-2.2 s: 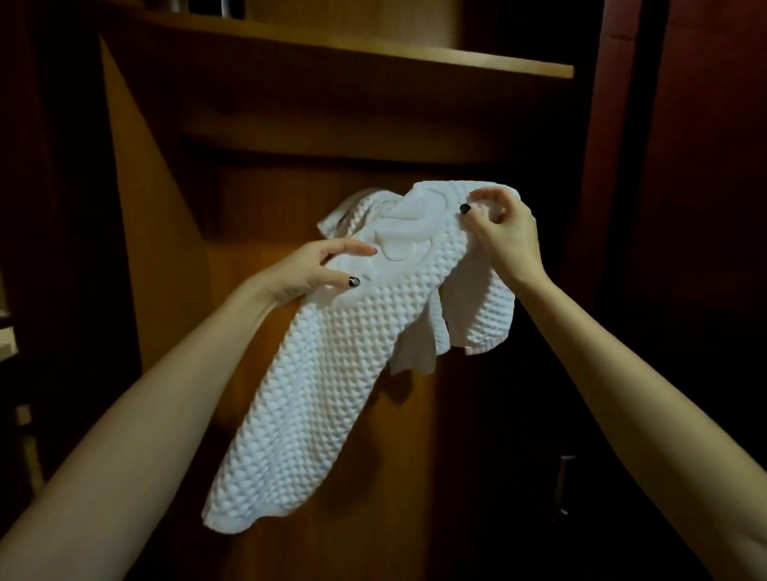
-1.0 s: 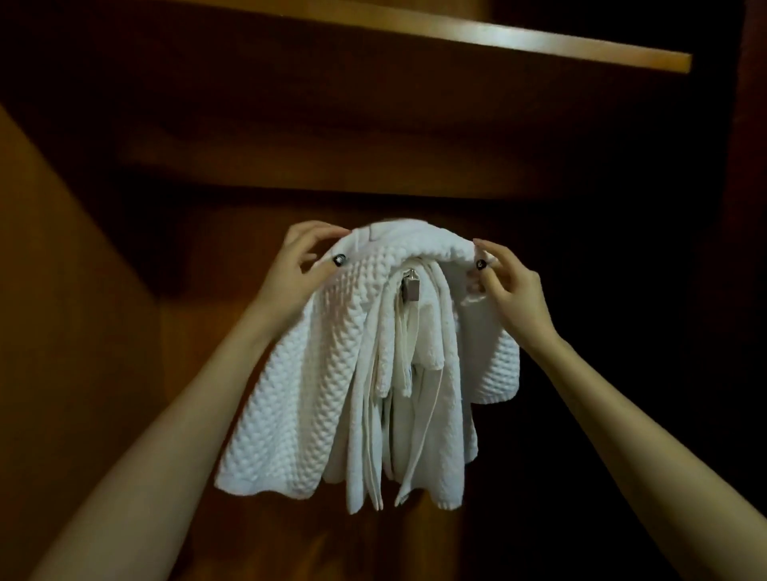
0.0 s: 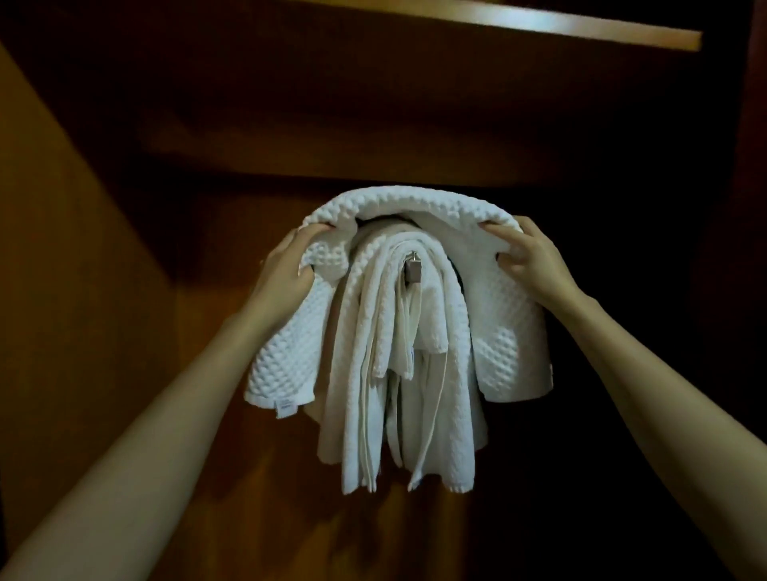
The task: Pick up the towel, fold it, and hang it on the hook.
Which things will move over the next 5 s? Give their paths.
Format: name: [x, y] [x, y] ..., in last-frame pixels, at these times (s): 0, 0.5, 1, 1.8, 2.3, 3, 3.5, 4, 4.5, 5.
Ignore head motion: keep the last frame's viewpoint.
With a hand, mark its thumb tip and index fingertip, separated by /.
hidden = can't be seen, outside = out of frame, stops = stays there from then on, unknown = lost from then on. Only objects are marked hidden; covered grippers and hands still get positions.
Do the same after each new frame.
white waffle-textured towel: [401, 200] [410, 217] [409, 219] [406, 225] [367, 264] stops
left hand: [305, 266]/[329, 226] [317, 310]/[343, 271] [323, 384]/[320, 332] [326, 446]/[315, 398] outside unknown
right hand: [502, 255]/[484, 222] [488, 298]/[472, 259] [492, 362]/[480, 311] [451, 425]/[458, 385] outside unknown

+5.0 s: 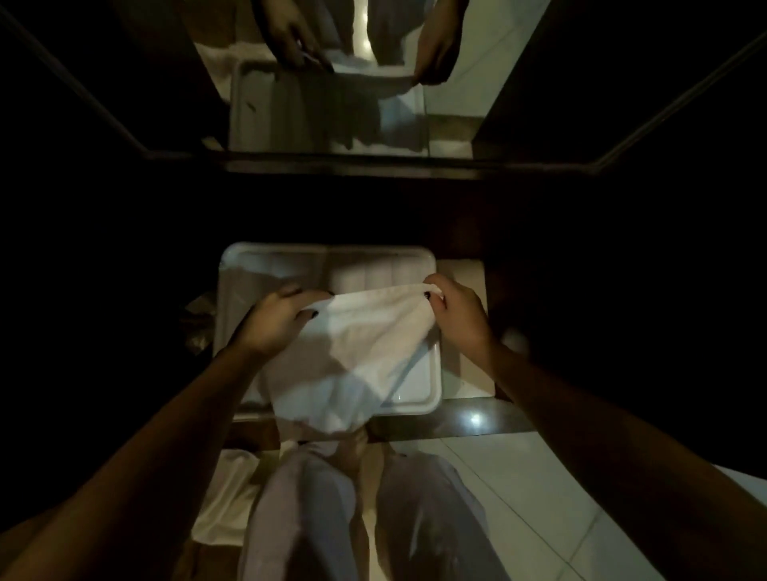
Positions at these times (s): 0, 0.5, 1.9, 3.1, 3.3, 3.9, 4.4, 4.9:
small white washcloth with logo: [348, 353] [581, 255] hidden hidden hidden hidden hidden hidden
left hand: [312, 310]/[327, 291] [351, 170]/[410, 72] unknown
right hand: [435, 296]/[424, 288] outside unknown

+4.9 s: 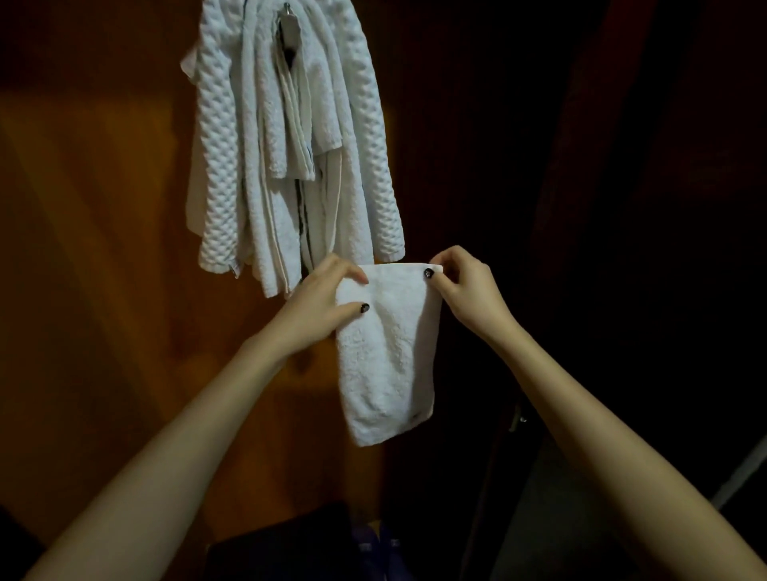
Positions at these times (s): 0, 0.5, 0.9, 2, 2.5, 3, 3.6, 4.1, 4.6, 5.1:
small white washcloth with logo: [388, 353] [363, 356] [363, 367] [349, 363] [362, 375] [379, 307] [407, 280] [413, 282] [411, 281] [406, 276]
left hand: [364, 300]/[369, 286] [339, 315]/[337, 278] [341, 307]/[345, 290] [344, 289]/[325, 261] [359, 317]/[343, 303] [367, 349]/[371, 315] [368, 369]/[352, 344] [344, 362]/[345, 357] [356, 358]/[358, 342] [348, 348]/[341, 324]
right hand: [431, 267]/[429, 269] [407, 282]/[390, 274] [382, 291]/[378, 284] [339, 263]/[347, 264] [350, 264]/[353, 259] [392, 237]/[373, 221] [445, 212]/[451, 187] [460, 214]/[464, 190] [448, 221]/[466, 181] [444, 223]/[472, 179]

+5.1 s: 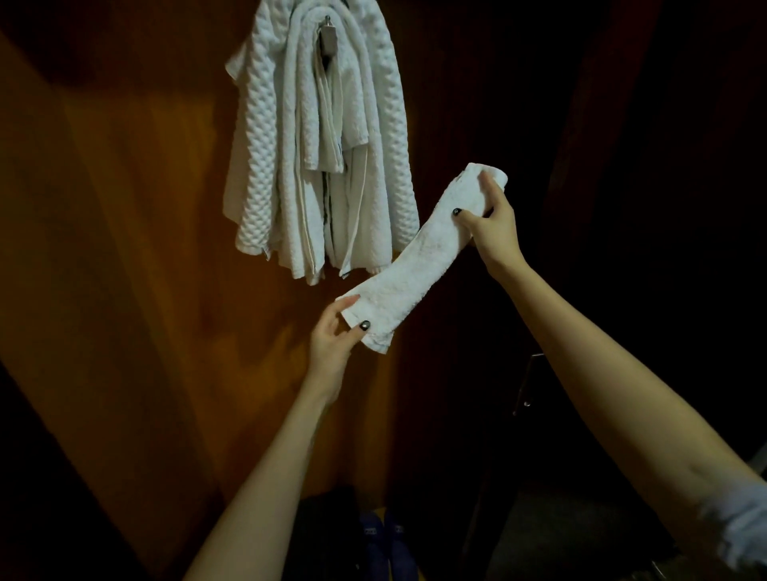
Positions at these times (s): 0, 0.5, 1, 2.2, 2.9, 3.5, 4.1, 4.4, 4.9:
small white washcloth with logo: [422, 261] [425, 258] [423, 274] [407, 221] outside outside outside outside outside
left hand: [367, 325]/[361, 302] [372, 318]/[370, 305] [377, 332]/[368, 321] [313, 256]/[328, 250] outside outside [240, 44]/[241, 27] [232, 35]/[243, 33] [253, 260]/[247, 228]
right hand: [458, 213]/[485, 174] [458, 204]/[472, 160] [456, 219]/[465, 174] [473, 186]/[473, 160] outside outside [388, 40]/[391, 57] [398, 36]/[385, 33] [426, 228]/[434, 207]

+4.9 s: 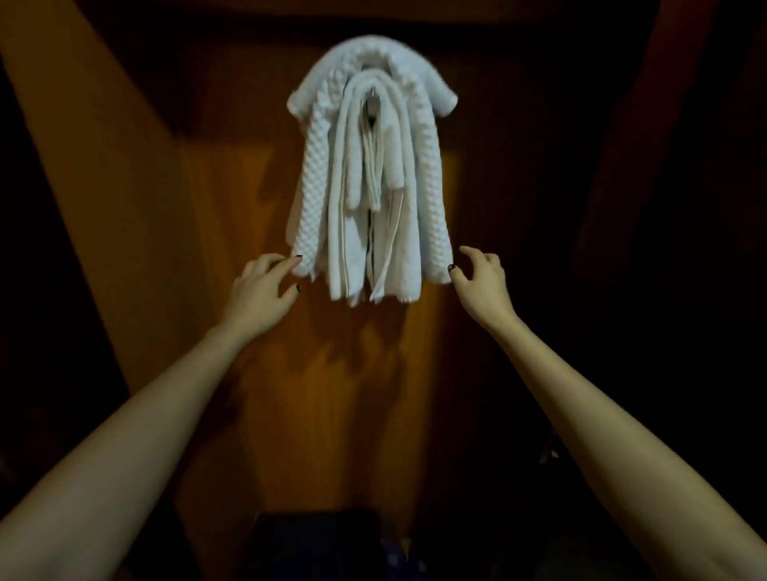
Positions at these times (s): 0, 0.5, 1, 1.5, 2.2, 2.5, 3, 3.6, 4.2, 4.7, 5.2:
long white hand towel: hidden outside outside outside outside outside outside outside outside [280, 515] [300, 442]
left hand: [295, 283]/[295, 255] [229, 540]/[236, 490] outside outside outside outside outside outside [168, 537]/[174, 538] [230, 388]/[242, 387] [267, 326]/[259, 329]
right hand: [452, 267]/[464, 247] [281, 514]/[297, 477] outside outside outside outside outside outside [265, 562]/[273, 580] [352, 389]/[358, 389] [411, 338]/[411, 336]

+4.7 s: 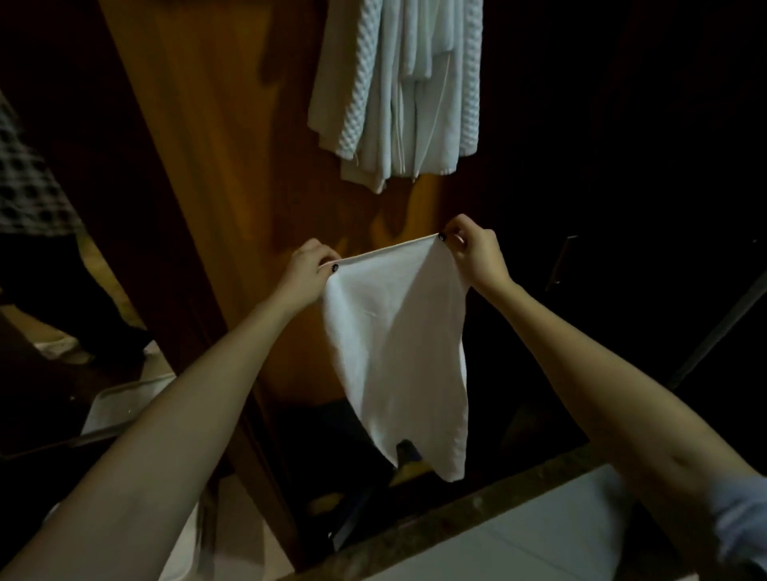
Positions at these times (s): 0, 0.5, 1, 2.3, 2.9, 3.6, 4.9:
long white hand towel: [401, 347] [409, 289] [389, 320] [388, 324] [398, 314] [409, 309] [380, 298]
left hand: [329, 263]/[336, 262] [353, 200]/[351, 202] [370, 182]/[374, 170] [402, 216]/[396, 191] [396, 206]/[392, 183] [404, 201]/[401, 193] [344, 167]/[341, 165]
right hand: [447, 238]/[449, 238] [486, 188]/[483, 188] [446, 188]/[439, 182] [403, 195]/[407, 200] [409, 201]/[410, 204] [417, 192]/[426, 194] [448, 181]/[462, 188]

